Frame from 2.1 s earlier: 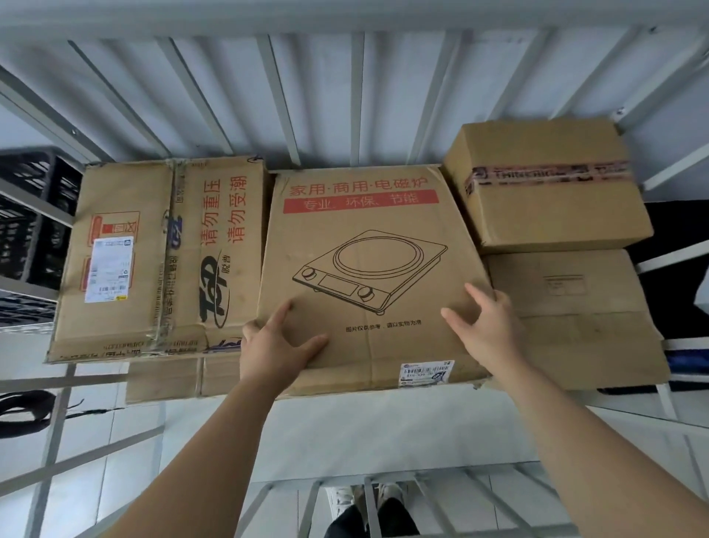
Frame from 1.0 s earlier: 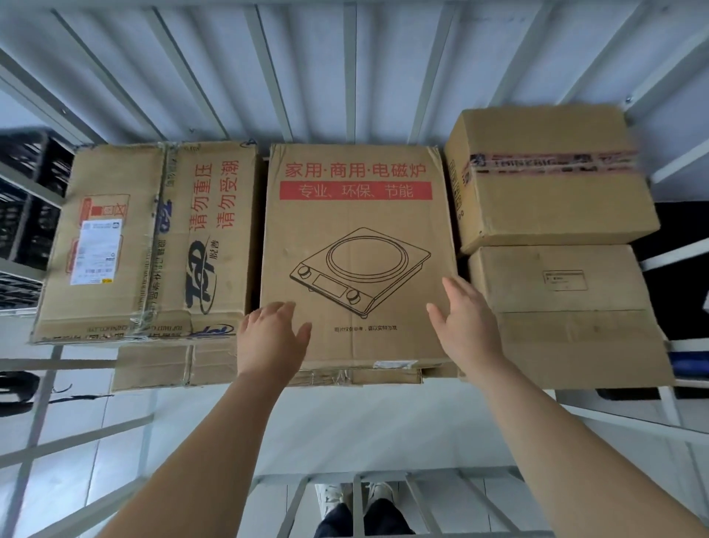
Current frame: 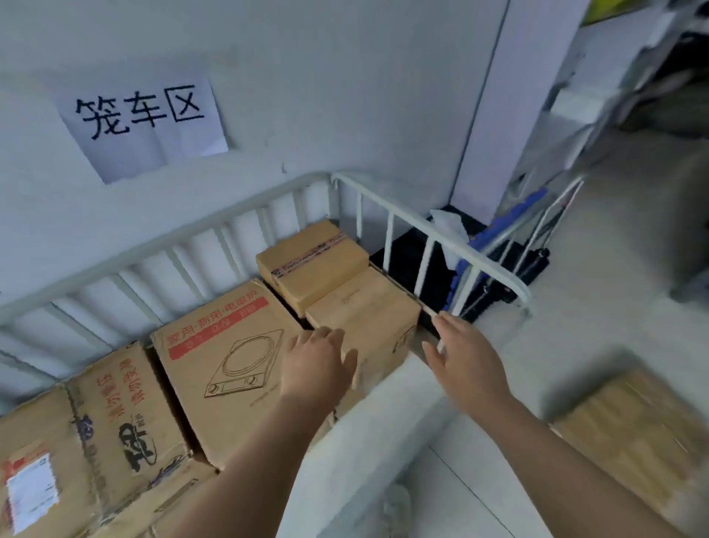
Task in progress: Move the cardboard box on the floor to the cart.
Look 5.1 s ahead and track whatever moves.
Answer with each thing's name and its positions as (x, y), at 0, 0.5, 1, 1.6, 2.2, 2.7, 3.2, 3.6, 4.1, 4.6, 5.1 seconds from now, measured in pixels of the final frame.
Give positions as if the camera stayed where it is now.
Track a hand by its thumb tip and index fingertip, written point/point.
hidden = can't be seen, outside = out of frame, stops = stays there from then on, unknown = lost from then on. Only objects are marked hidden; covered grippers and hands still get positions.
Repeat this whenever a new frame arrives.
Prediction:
flat heavily taped cardboard box: (634, 438) (634, 438) (634, 438) (634, 438) (634, 438) (638, 440) (652, 435) (679, 407) outside outside (686, 317)
left hand: (355, 345)/(344, 331) (661, 446)/(630, 424) outside outside/(693, 421) (598, 453)/(595, 433) (589, 448)/(582, 417) (614, 428)/(599, 400) (639, 406)/(616, 375) (688, 387)/(648, 352) outside/(685, 351) (703, 435)/(585, 393)
right hand: (425, 339)/(432, 312) outside outside outside (652, 499)/(664, 501) (630, 490)/(661, 497) (670, 478)/(695, 490) (708, 456)/outside outside outside outside

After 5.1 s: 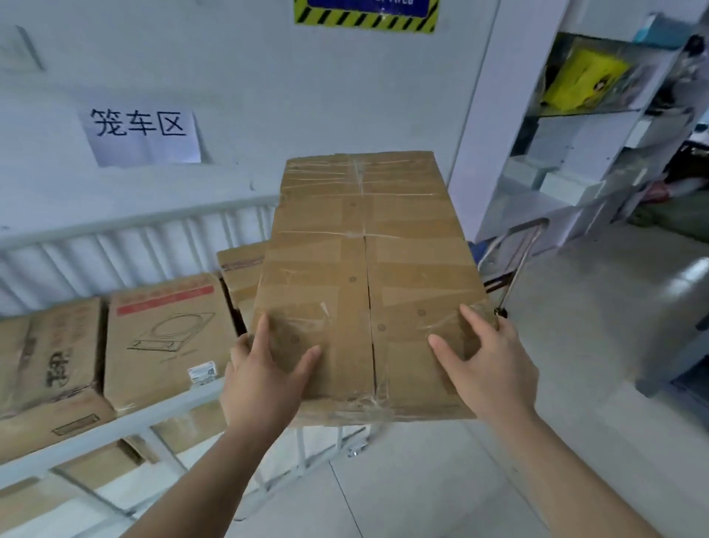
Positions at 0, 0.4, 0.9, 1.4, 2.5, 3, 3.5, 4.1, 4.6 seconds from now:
flat heavily taped cardboard box: (368, 283) (187, 274) (47, 296) outside outside (14, 363) (11, 372) stops
left hand: (318, 345)/(264, 310) (101, 343)/(42, 322) outside outside outside outside outside outside (157, 364)/(173, 356)
right hand: (433, 336)/(462, 303) (235, 309)/(274, 275) (89, 301)/(126, 273) (23, 306)/(56, 284) (3, 367)/(39, 344) (8, 389)/(46, 361) (10, 368)/(35, 356) (53, 320)/(80, 309) (203, 394)/(236, 381)

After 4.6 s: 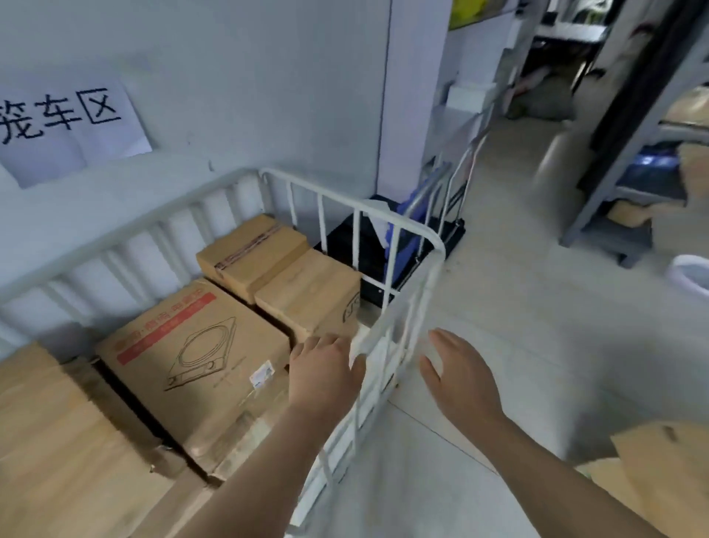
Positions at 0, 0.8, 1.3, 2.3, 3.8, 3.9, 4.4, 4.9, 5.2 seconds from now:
large cardboard box with central white label: (670, 471) (670, 471) (670, 471) outside outside outside (582, 229) (401, 220) (305, 254)
left hand: (361, 349)/(351, 340) outside outside outside outside outside (650, 249)/(568, 220) (437, 250)/(360, 233) (321, 287)/(242, 290)
right hand: (422, 353)/(430, 332) outside outside outside outside outside outside (508, 218)/(505, 187) (390, 236)/(386, 206)

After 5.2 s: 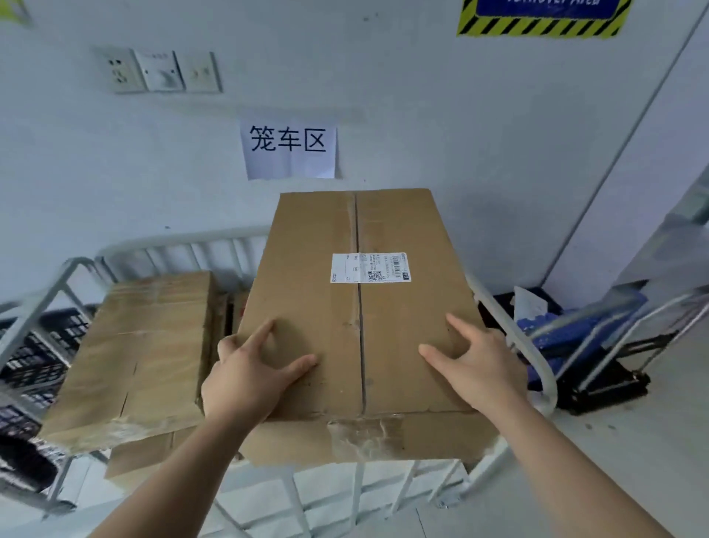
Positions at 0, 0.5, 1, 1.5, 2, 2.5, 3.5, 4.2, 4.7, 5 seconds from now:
large cardboard box with central white label: (360, 313) (306, 318) (294, 334) (284, 342) (284, 347) (282, 338) stops
left hand: (316, 352)/(271, 316) (279, 318)/(239, 309) (272, 323)/(240, 319) (259, 338)/(227, 326) (252, 347)/(221, 330) (253, 327)/(241, 322) (431, 380)/(431, 374) outside outside outside
right hand: (421, 344)/(447, 311) (350, 300)/(364, 282) (330, 308)/(344, 297) (310, 322)/(326, 305) (302, 333)/(319, 314) (312, 318)/(322, 307) (475, 420)/(500, 412) outside unknown

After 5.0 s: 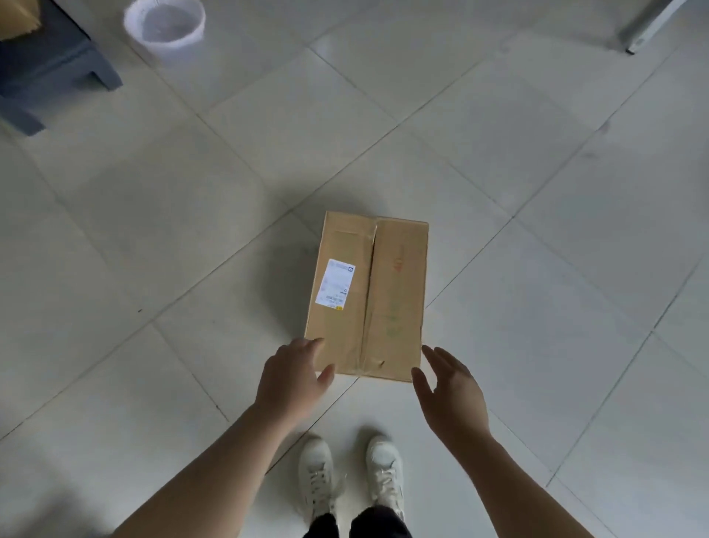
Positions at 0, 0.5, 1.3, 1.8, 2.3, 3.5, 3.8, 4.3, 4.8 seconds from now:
cardboard box with red 40 and green print: (369, 297) (369, 297) (325, 288) (114, 321) hidden hidden hidden hidden hidden
left hand: (333, 357)/(323, 332) (336, 344)/(322, 316) (286, 338)/(257, 312) outside unknown
right hand: (416, 369)/(422, 346) (394, 350)/(405, 329) (364, 335)/(386, 307) (231, 400)/(256, 287) unknown

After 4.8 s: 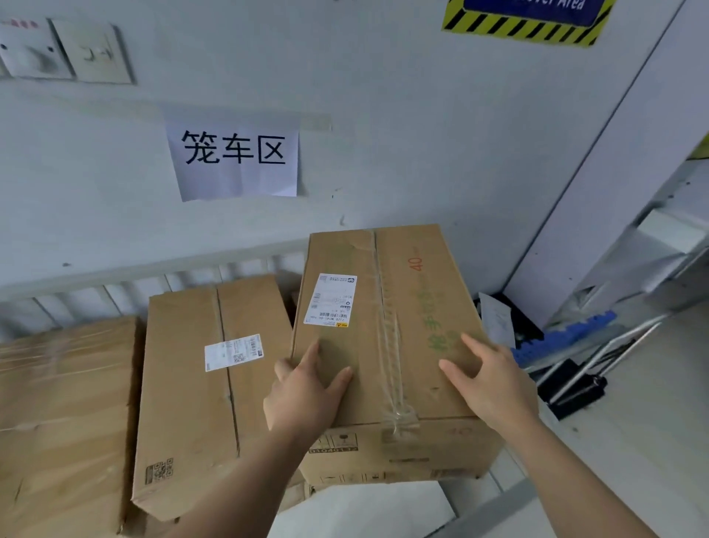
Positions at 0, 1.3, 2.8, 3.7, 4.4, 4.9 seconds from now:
cardboard box with red 40 and green print: (388, 344) (338, 336) (233, 323) (210, 328) (172, 340) (172, 340)
left hand: (347, 364)/(315, 336) (353, 337)/(319, 321) (200, 329)/(147, 322) (144, 356)/(103, 348) (321, 405)/(304, 389) (364, 402)/(342, 394)
right hand: (441, 357)/(463, 329) (402, 316)/(409, 294) (283, 297)/(298, 273) (244, 327)/(264, 298) (357, 365)/(365, 350) (404, 376)/(410, 361)

